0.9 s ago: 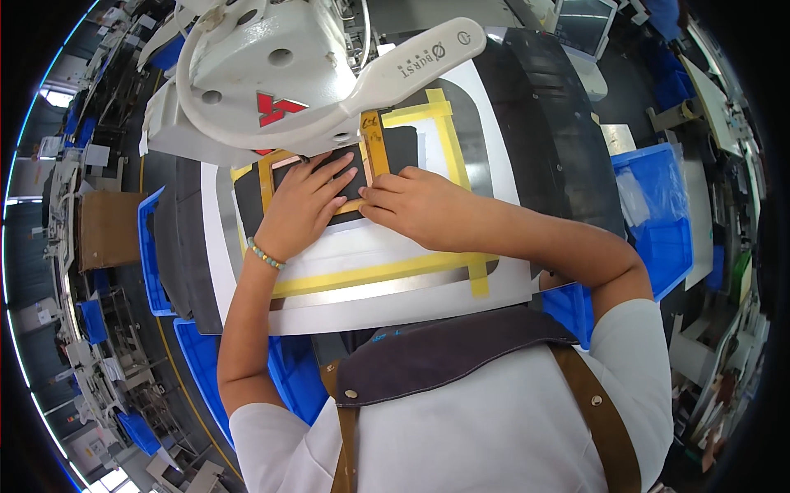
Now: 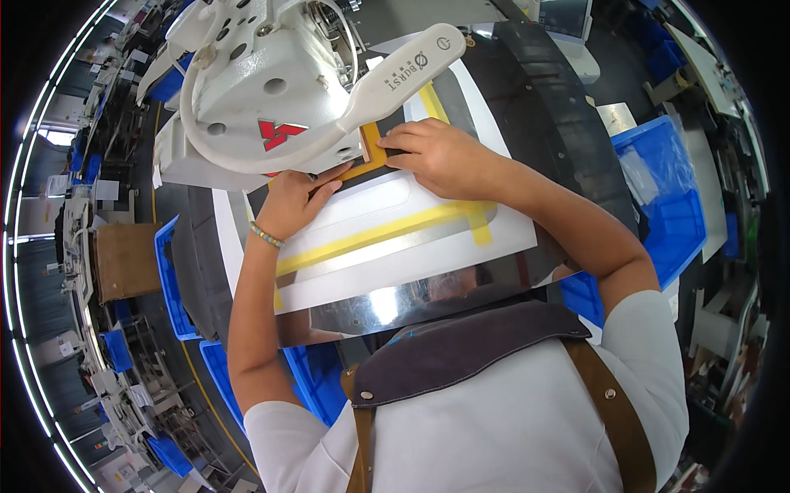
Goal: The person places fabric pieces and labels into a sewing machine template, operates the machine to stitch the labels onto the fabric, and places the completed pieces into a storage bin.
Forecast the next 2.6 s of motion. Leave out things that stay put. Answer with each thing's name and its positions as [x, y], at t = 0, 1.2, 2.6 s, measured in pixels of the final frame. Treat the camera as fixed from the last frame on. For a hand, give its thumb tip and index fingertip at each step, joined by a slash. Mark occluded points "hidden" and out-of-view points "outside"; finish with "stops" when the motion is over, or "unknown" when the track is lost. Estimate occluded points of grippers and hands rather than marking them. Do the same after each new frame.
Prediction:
black fabric piece with label: [352, 166] [324, 171] [258, 375]
left hand: [338, 186]/[347, 166] [265, 179]/[252, 164] [213, 375]/[211, 371]
right hand: [411, 168]/[393, 163] [357, 229]/[342, 213] [406, 206]/[405, 196]

